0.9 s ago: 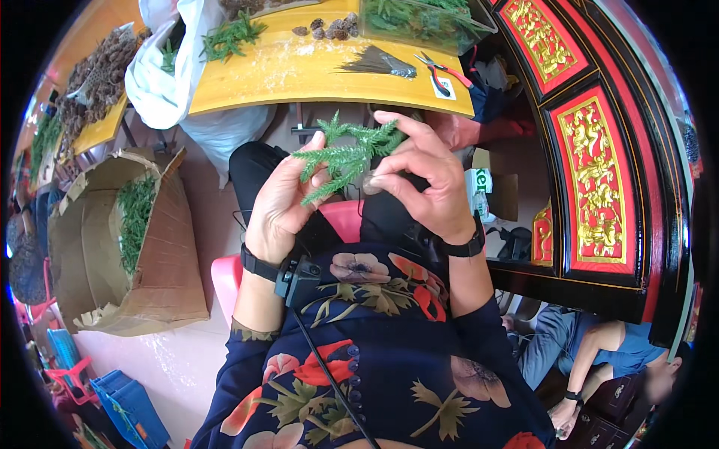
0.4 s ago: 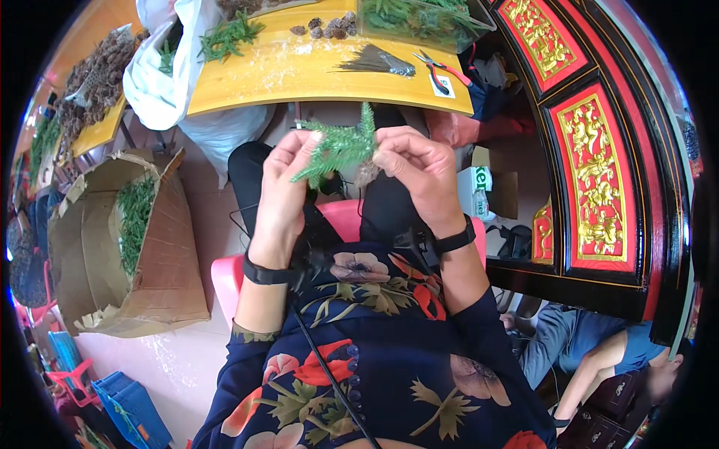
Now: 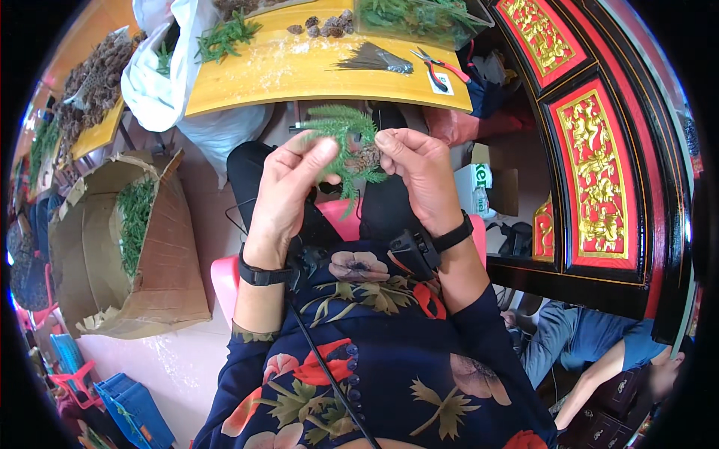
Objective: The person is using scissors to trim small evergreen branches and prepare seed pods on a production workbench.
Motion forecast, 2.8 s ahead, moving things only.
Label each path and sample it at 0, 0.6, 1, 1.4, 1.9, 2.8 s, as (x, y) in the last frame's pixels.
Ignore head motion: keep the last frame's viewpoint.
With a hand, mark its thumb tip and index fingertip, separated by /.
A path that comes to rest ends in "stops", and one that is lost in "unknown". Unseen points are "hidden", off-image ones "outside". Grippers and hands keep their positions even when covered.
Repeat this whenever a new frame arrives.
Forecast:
green evergreen sprig: (346, 137) (346, 137) (320, 137) (330, 127) (337, 134) (341, 135)
left hand: (334, 149)/(339, 139) (329, 145)/(340, 138) (313, 140)/(320, 140) (328, 151)/(336, 138) (322, 142)/(329, 135) (319, 141)/(329, 135)
right hand: (382, 138)/(374, 139) (378, 142)/(364, 144) (392, 135)/(382, 131) (375, 138)/(371, 137) (361, 151)/(366, 150) (354, 159)/(358, 151)

